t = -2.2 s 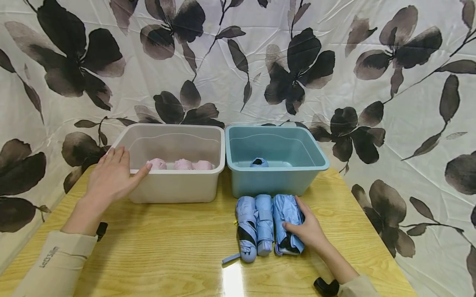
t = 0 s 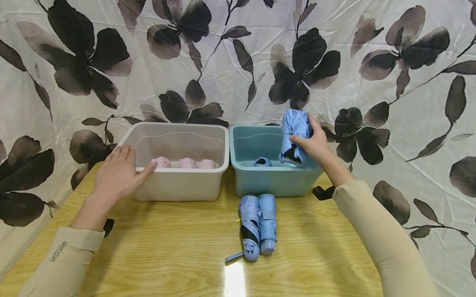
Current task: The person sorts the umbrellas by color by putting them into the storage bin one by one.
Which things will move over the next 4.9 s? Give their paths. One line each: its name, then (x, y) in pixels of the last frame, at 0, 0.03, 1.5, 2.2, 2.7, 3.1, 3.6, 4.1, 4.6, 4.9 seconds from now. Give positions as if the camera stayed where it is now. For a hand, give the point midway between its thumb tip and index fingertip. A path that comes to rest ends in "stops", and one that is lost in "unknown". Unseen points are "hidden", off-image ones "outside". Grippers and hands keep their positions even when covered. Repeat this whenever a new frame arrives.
bulky blue folded umbrella with black lining: (295, 137) (295, 139) (275, 159) stops
right hand: (292, 125) (291, 126) (270, 155) (268, 153) (276, 143) (287, 153) (275, 188) (259, 205) stops

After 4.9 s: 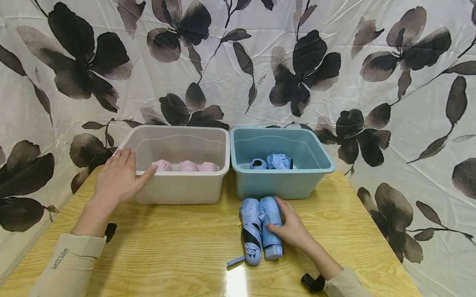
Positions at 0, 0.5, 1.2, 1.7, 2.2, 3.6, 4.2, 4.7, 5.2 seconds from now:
plain light blue folded umbrella: (271, 228) (277, 224) (279, 197) (275, 169) (271, 144) (244, 155) (242, 160) stops
right hand: (264, 208) (271, 205) (278, 182) (276, 155) (272, 130) (237, 148) (232, 157) (230, 155) (234, 146)

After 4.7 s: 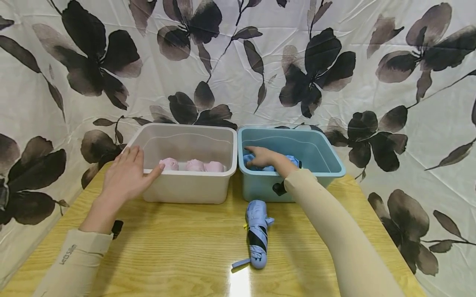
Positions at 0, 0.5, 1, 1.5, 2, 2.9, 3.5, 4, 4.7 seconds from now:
blue folded umbrella with black stripe and wrist strap: (257, 233) (257, 233) (257, 233) (257, 233) (258, 234) (258, 233) (258, 232) (261, 226) (280, 206)
right hand: (238, 155) (242, 147) (257, 150) (262, 180) (253, 209) (247, 214) (248, 214) (252, 211) (273, 192)

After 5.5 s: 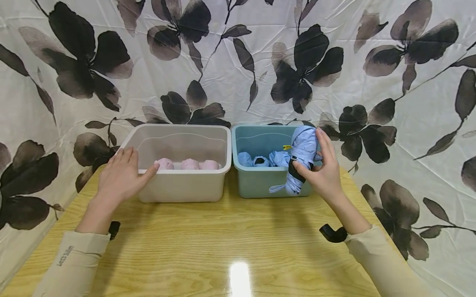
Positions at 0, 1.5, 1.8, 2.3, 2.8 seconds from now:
right hand: (298, 146) (289, 147) (287, 153) (286, 152) (287, 139)

